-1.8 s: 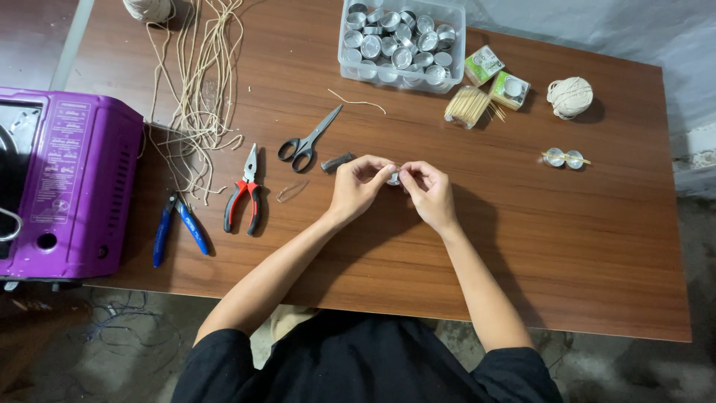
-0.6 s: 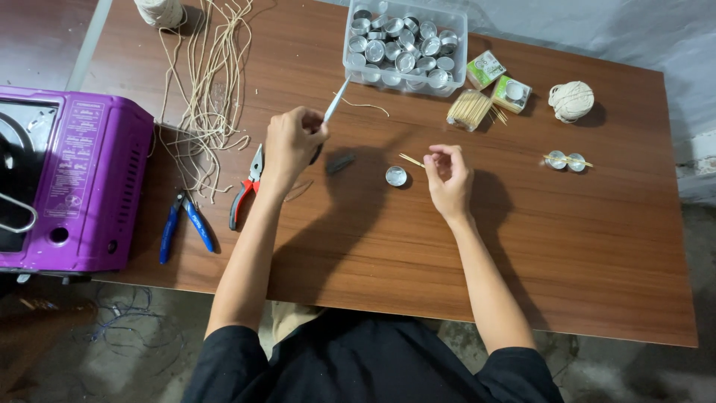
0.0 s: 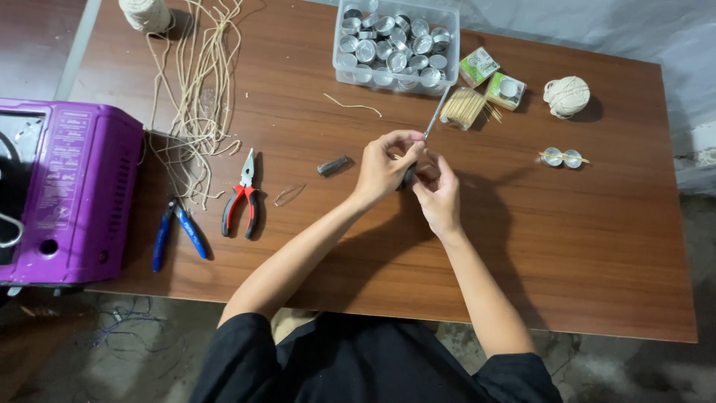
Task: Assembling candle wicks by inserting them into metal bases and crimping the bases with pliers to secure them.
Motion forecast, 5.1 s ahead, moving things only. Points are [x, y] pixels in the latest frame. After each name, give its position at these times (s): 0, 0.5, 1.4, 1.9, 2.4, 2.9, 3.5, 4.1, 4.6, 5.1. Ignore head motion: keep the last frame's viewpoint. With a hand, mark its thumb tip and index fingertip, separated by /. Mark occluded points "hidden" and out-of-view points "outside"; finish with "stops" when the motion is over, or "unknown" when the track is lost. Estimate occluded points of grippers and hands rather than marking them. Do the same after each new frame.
black-handled scissors: [424, 140] [431, 151] [409, 158] [408, 162] [408, 163] [410, 163] [411, 164] [434, 143] [438, 151] [310, 100]
length of wick string: [352, 106] [368, 114] [395, 132] [396, 138] [397, 140] [398, 137] [396, 135] [370, 131] [351, 133] [351, 133]
left hand: [424, 147]/[422, 136] [360, 113]/[353, 108] [393, 138]/[393, 133] [394, 143]/[393, 139] [396, 143]/[395, 140] [400, 141]/[397, 138] [400, 138]/[397, 135] [375, 124]/[374, 113] [431, 187]/[421, 154] [298, 120]/[289, 103]
right hand: [408, 174]/[420, 152] [431, 165]/[412, 158] [402, 174]/[394, 176] [396, 180]/[396, 178] [394, 182]/[395, 179] [399, 182]/[398, 179] [399, 180]/[400, 179] [420, 164]/[422, 149] [411, 166]/[417, 154] [412, 167]/[415, 155]

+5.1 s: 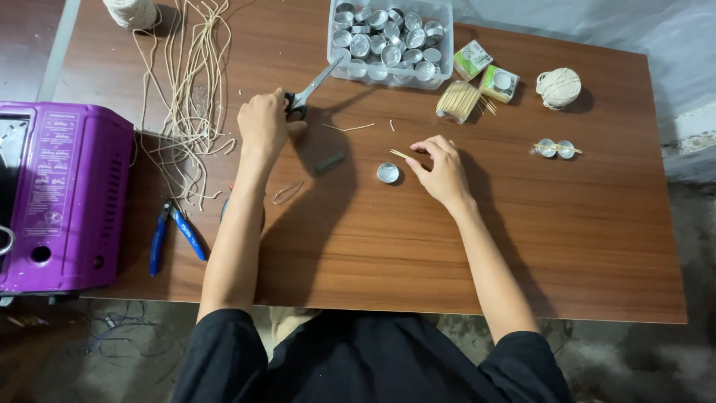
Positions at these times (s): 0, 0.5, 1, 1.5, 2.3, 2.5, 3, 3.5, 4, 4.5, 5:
black-handled scissors: [304, 95] [303, 113] stops
short wick snippet: [392, 125] [392, 125] [392, 125] [392, 125] [407, 157] [404, 160] [402, 161] [401, 165] stops
pair of toothpicks: [404, 156] [405, 156] [396, 159] [377, 146] [393, 161] [396, 164] [394, 165] [395, 169] [387, 168] [387, 168] [393, 170]
left hand: [292, 117]/[283, 99] [294, 140]/[281, 101] [398, 165]/[396, 160] [378, 152]/[378, 148] [394, 163]/[396, 155] [396, 168]/[398, 161] [393, 169]/[396, 161] [392, 172]/[394, 162] [392, 175]/[391, 161] [390, 173]/[387, 158] [391, 174]/[393, 167]
right hand: [409, 161]/[412, 149] [410, 158]/[412, 156] [392, 170]/[390, 164] [401, 138]/[402, 131] [406, 162]/[411, 155] [401, 164]/[406, 157] [400, 165]/[404, 162] [400, 170]/[402, 167] [395, 174]/[395, 170] [394, 173]/[392, 170] [397, 172]/[398, 169]

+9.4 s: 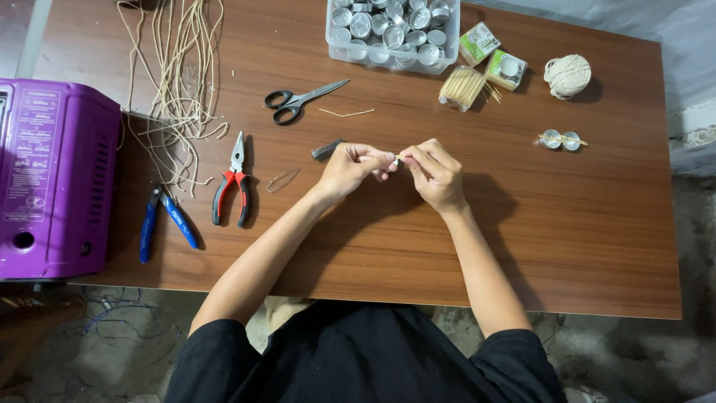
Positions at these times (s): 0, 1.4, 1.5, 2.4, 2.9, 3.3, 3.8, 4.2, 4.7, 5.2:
left hand: [394, 159]/[395, 158] [388, 159]/[387, 146] [388, 160]/[386, 147] [381, 161]/[385, 153] [381, 162]/[383, 154] stops

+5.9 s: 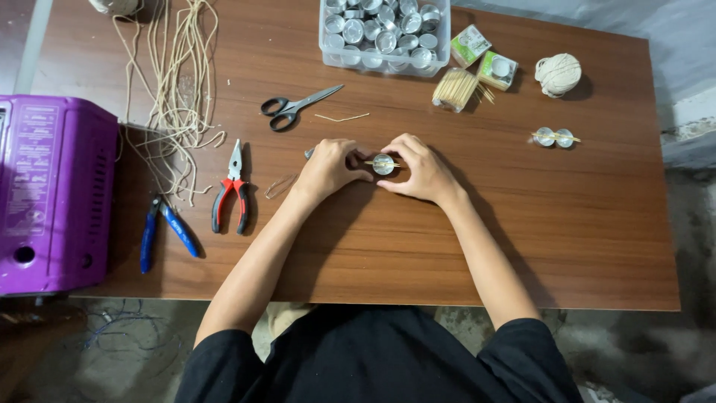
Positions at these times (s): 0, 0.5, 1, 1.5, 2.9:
pair of toothpicks: [383, 165] [441, 144] [525, 139] [526, 134] [522, 131]
aluminium tealight cup: [383, 165] [442, 144] [527, 138] [528, 133] [523, 130]
right hand: [381, 184]/[382, 152] [437, 158]/[444, 134] [519, 154]/[530, 131] [522, 147]/[524, 126] [520, 145]/[518, 125]

